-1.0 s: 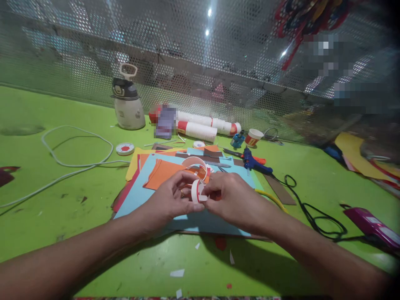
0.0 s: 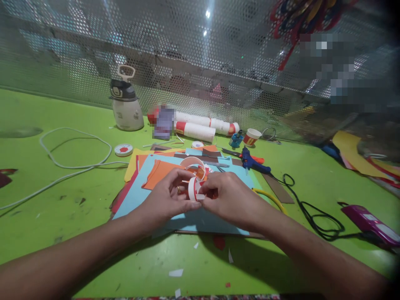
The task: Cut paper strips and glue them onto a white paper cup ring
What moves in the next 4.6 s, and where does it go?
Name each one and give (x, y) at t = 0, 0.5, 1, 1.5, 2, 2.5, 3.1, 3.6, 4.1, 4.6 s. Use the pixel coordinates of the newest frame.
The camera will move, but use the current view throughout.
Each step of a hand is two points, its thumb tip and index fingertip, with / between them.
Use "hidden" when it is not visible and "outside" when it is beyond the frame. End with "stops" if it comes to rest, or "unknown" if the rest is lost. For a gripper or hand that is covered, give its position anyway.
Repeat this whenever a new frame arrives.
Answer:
white paper cup ring with red stripe: (195, 190) (195, 189) (200, 194) (197, 190) (198, 194) (197, 196) (202, 205) (203, 208) stops
small red and white paper strip: hidden hidden hidden (228, 225) hidden hidden (222, 196) (210, 200) stops
left hand: (201, 205)/(193, 181) (202, 203)/(195, 180) (200, 197)/(201, 186) (198, 190)/(201, 184) (200, 194)/(202, 190) (200, 196)/(202, 190) (203, 201)/(208, 197) (205, 202)/(210, 204) (205, 203)/(210, 207) (208, 203)/(208, 208)
right hand: (209, 200)/(209, 210) (212, 191)/(204, 199) (225, 177)/(228, 182) (236, 218)/(231, 221) (229, 232)/(234, 239) (225, 215)/(223, 221) (226, 201)/(228, 201) (214, 198)/(207, 186) (215, 199)/(202, 181) (215, 202)/(200, 181)

